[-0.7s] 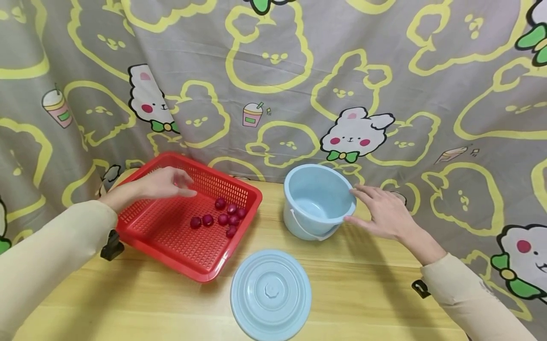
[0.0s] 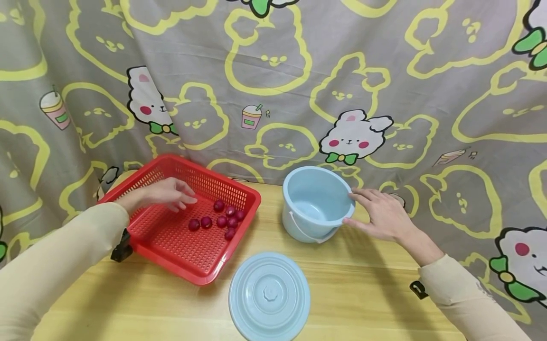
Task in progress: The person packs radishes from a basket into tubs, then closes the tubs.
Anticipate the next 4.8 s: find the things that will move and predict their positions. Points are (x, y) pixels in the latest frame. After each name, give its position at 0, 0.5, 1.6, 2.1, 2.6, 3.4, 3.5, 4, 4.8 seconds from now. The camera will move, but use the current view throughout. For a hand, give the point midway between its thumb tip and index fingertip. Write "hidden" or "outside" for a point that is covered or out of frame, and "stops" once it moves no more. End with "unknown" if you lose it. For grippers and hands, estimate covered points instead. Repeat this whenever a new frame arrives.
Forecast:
small red radish: (194, 224) (194, 224) (194, 225) (193, 222) (196, 203) (220, 177) (228, 176) (255, 176) (292, 178)
left hand: (194, 201) (192, 211) (196, 225) (194, 225) (196, 204) (221, 178) (229, 178) (258, 176) (299, 179)

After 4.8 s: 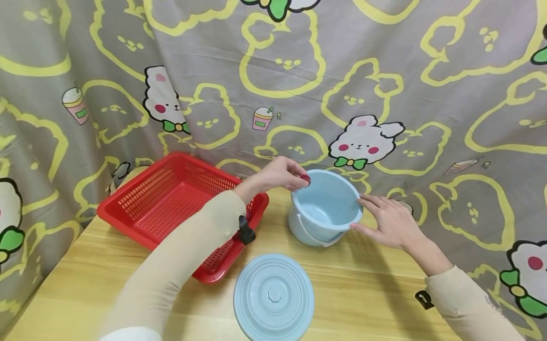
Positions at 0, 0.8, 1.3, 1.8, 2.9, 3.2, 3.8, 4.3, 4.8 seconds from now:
small red radish: (305, 180) (307, 206) stops
left hand: (308, 182) (318, 184) (302, 179) (277, 172) (228, 174) (220, 178) (217, 189) (221, 197) (224, 201)

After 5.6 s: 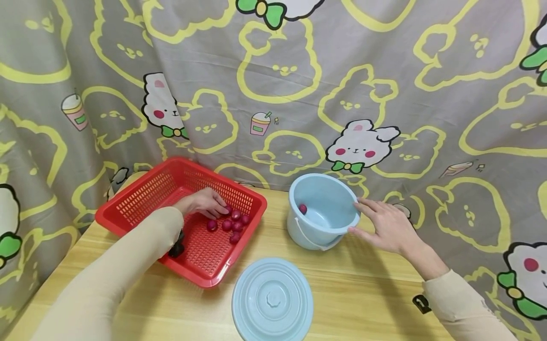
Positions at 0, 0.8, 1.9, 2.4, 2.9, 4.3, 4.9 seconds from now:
small red radish: (226, 211) (226, 211) (228, 191) (237, 185) (257, 185) (305, 189) (307, 191)
left hand: (226, 211) (225, 212) (226, 191) (235, 185) (256, 185) (307, 188) (311, 191)

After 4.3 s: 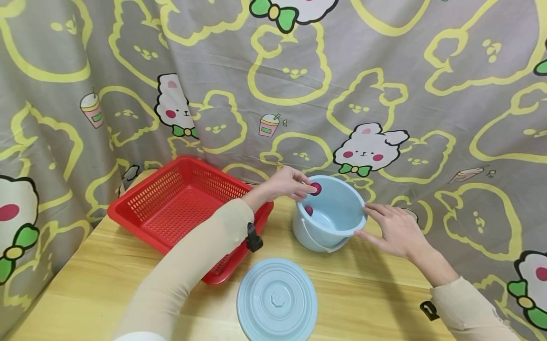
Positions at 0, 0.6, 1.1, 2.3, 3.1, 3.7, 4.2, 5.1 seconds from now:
small red radish: (315, 189) (318, 189) (331, 219) stops
left hand: (314, 189) (318, 192) (318, 192) (294, 184) (248, 170) (228, 178) (224, 191) (218, 209)

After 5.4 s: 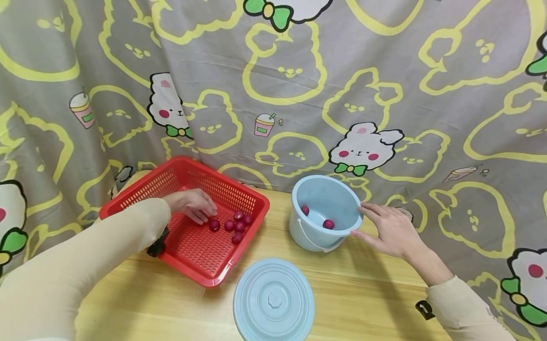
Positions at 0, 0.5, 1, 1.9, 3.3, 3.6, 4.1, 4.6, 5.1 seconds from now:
small red radish: (215, 225) (215, 225) (215, 226) (219, 212) (263, 190) (274, 191) (297, 195) (314, 199) (323, 200)
left hand: (216, 214) (218, 220) (218, 225) (220, 212) (264, 188) (276, 190) (299, 195) (317, 198) (326, 200)

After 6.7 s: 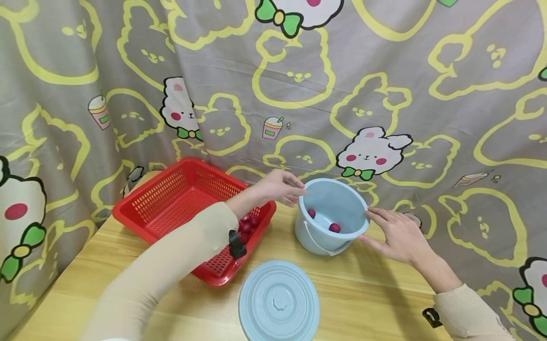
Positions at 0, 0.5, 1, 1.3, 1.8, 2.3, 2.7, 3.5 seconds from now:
left hand: (305, 192) (278, 184) (255, 187) (245, 190) (238, 196) (237, 209) (238, 218) (239, 226)

